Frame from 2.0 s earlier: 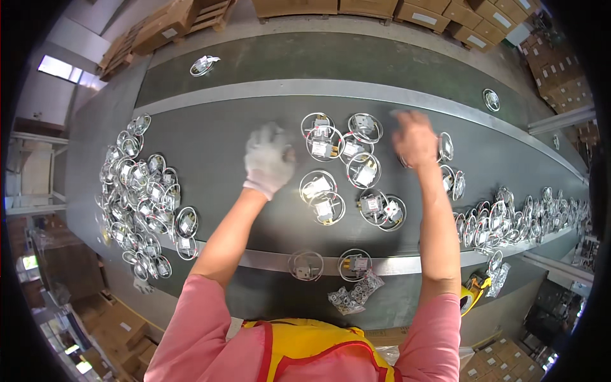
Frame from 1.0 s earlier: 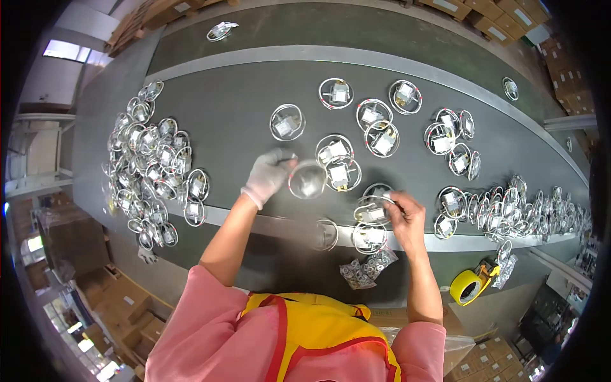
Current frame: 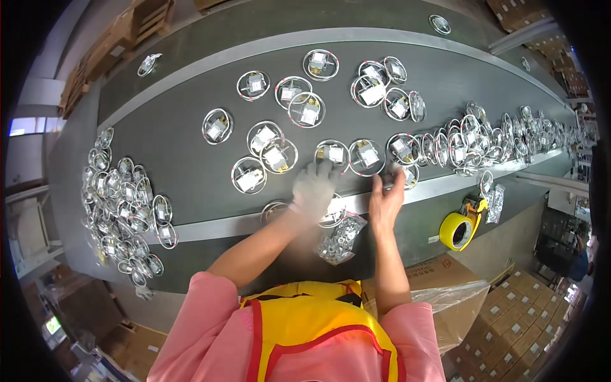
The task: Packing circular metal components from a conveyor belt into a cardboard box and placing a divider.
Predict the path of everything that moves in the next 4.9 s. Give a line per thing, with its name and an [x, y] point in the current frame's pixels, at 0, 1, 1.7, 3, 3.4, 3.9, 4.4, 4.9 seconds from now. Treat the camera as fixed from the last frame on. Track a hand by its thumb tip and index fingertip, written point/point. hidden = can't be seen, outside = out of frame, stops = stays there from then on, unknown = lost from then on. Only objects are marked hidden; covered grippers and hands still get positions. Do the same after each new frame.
bunch of metal ring components: hidden [228, 133] [246, 194] [228, 154] [205, 121] [246, 77] [280, 59] [250, 123]
bunch of metal ring components: hidden [331, 200] [316, 172] [346, 146] [301, 159] [285, 138] [337, 114] [351, 50]
metal ring component: [293, 93] [293, 93] [293, 93] [293, 93] [293, 93] [293, 93] [293, 93] [271, 128]
left hand: [331, 182]/[335, 169] [242, 154]/[236, 147] [238, 211]/[237, 204] [224, 174]/[220, 165] [219, 131]/[218, 128] [239, 96]/[238, 88] [278, 76]/[276, 65] [258, 139]/[255, 131]
right hand: [382, 175]/[391, 167] [340, 220]/[339, 212] [306, 201]/[313, 191] [333, 165]/[337, 164] [306, 185]/[299, 171] [288, 158]/[285, 148] [326, 128]/[331, 126] [339, 64]/[344, 62]

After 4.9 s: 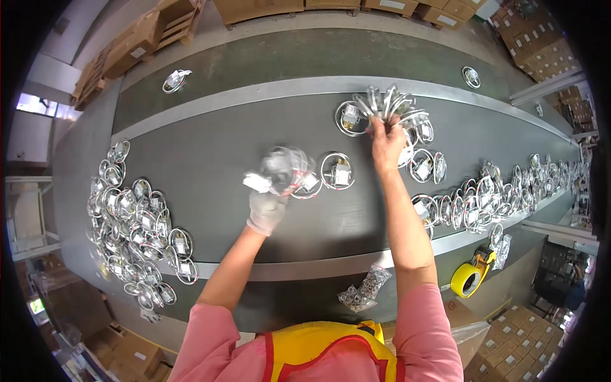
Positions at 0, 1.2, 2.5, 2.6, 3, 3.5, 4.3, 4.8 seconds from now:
bunch of metal ring components: [282, 172] [398, 283] [398, 306] [401, 308] [400, 306] [403, 319] hidden hidden
bunch of metal ring components: [387, 107] [451, 335] [392, 344] [391, 349] [392, 344] [396, 341] hidden hidden
metal ring component: [337, 171] [337, 171] [337, 171] [337, 171] [337, 171] [337, 171] [337, 171] [311, 169]
left hand: [288, 188]/[286, 181] [383, 302]/[390, 288] [399, 311]/[397, 308] [403, 311]/[400, 308] [400, 308]/[398, 299] [397, 322]/[404, 315] [398, 229]/[406, 215] [315, 193]/[324, 188]
right hand: [374, 121]/[379, 118] [427, 333]/[443, 332] [389, 341]/[387, 339] [387, 344]/[385, 343] [395, 354]/[388, 349] [395, 352]/[398, 352] [469, 323]/[471, 315] [392, 193]/[389, 190]

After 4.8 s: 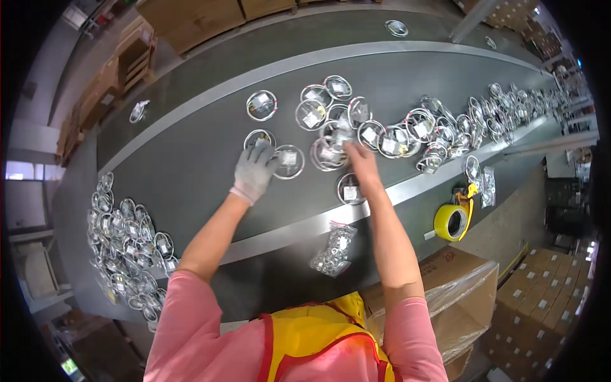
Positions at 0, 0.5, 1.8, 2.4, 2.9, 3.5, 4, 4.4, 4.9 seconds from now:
bunch of metal ring components: hidden hidden hidden [220, 195] [208, 178] [226, 147] [238, 172] [216, 117] [245, 106]
bunch of metal ring components: hidden hidden hidden hidden [299, 136] [307, 184] [280, 181] [308, 120] [372, 75]
metal ring component: [262, 105] [262, 105] [262, 105] [262, 105] [262, 105] [262, 105] [262, 105] [262, 105] [244, 103]
metal ring component: [352, 189] [352, 189] [352, 189] [305, 208] hidden hidden hidden hidden hidden
metal ring component: [329, 153] [276, 180] [276, 180] [276, 180] [276, 180] [276, 180] [275, 181] hidden hidden
left hand: [272, 166]/[279, 159] [245, 176]/[246, 163] [266, 224]/[266, 210] [227, 208]/[230, 206] [221, 187]/[221, 184] [232, 165]/[228, 158] [229, 187]/[230, 178] [223, 124]/[222, 124] [257, 125]/[252, 117]
right hand: [345, 147]/[345, 148] [378, 109]/[373, 91] [328, 202]/[314, 194] [309, 226]/[309, 220] [293, 150]/[294, 152] [321, 204]/[323, 193] [298, 187]/[297, 180] [310, 139]/[311, 138] [362, 85]/[363, 89]

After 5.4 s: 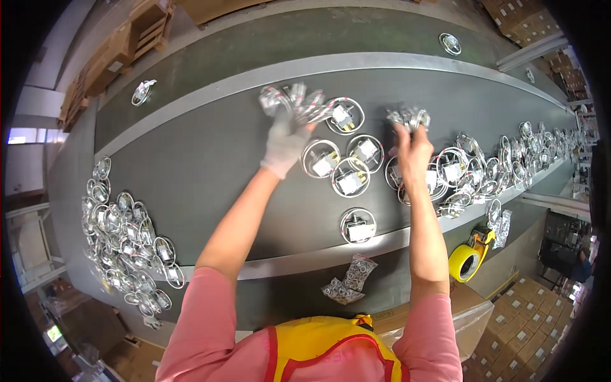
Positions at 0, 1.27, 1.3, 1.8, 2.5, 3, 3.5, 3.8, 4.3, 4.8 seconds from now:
bunch of metal ring components: [294, 103] [241, 181] [240, 183] [274, 163] [438, 345] [387, 317] [382, 310] stops
bunch of metal ring components: [409, 118] [343, 110] [332, 113] [387, 154] [446, 349] [379, 341] [380, 332] [376, 326] [381, 330] [383, 333]
left hand: [308, 127]/[302, 112] [247, 194]/[242, 182] [245, 196]/[240, 186] [284, 190]/[279, 170] [420, 360]/[438, 344] [390, 327]/[392, 312] [382, 316]/[383, 310] [381, 312]/[381, 307] [384, 316]/[384, 309] [384, 311]/[383, 307]
right hand: [396, 127]/[402, 130] [330, 139]/[336, 126] [324, 143]/[331, 126] [375, 172]/[392, 163] [437, 345]/[441, 347] [380, 336]/[378, 336] [385, 338]/[377, 334] [382, 342]/[378, 337] [381, 338]/[385, 341] [383, 326]/[383, 327]

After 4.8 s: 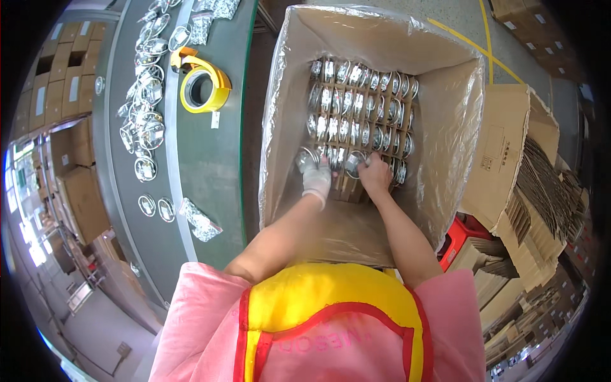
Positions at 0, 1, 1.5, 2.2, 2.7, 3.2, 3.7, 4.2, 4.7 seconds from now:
metal ring component: hidden hidden hidden hidden hidden [148, 211] [128, 216] [120, 250] [120, 250]
metal ring component: hidden hidden hidden hidden hidden [135, 183] [151, 224] stops
metal ring component: hidden hidden hidden hidden hidden hidden [148, 164] [148, 164] [146, 209]
metal ring component: hidden hidden hidden hidden hidden hidden [155, 153] [156, 172] [156, 185]
metal ring component: hidden hidden hidden hidden hidden hidden [144, 150] [144, 150] [149, 180]
left hand: [327, 159]/[325, 157] [318, 161]/[311, 145] [305, 162]/[305, 153] [339, 172]/[341, 162] [379, 154]/[381, 143] [168, 159]/[148, 161] [146, 209]/[138, 200] [145, 218]/[137, 213] [143, 220]/[143, 217]
right hand: [359, 164]/[369, 162] [360, 170]/[369, 174] [392, 171]/[401, 169] [409, 181]/[411, 184] [398, 166]/[403, 159] [193, 109]/[196, 95] [149, 149]/[152, 136] [148, 165]/[155, 158] [146, 172]/[143, 176]

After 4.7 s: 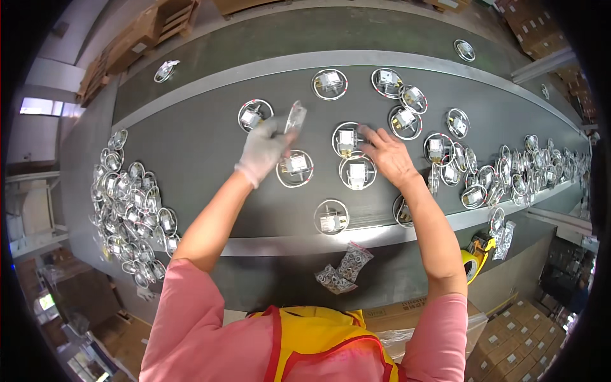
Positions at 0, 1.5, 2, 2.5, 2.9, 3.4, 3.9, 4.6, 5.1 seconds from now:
bunch of metal ring components: hidden [313, 183] [289, 77] [324, 81] [250, 94] [343, 88] [359, 108] [298, 113] [254, 133]
bunch of metal ring components: hidden [372, 158] [415, 94] [416, 77] [344, 118] [358, 160] [390, 173] [361, 190] [350, 170]
left hand: [294, 137]/[294, 132] [290, 192]/[296, 189] [306, 95]/[306, 85] [311, 99]/[324, 94] [251, 112]/[254, 105] [345, 108]/[345, 102] [364, 133]/[360, 120] [291, 123]/[292, 121] [257, 148]/[258, 140]
right hand: [375, 154]/[369, 146] [372, 171]/[373, 171] [401, 112]/[414, 109] [401, 85]/[411, 87] [356, 142]/[358, 130] [347, 186]/[353, 180] [376, 186]/[382, 185] [345, 207]/[345, 210] [339, 190]/[339, 192]

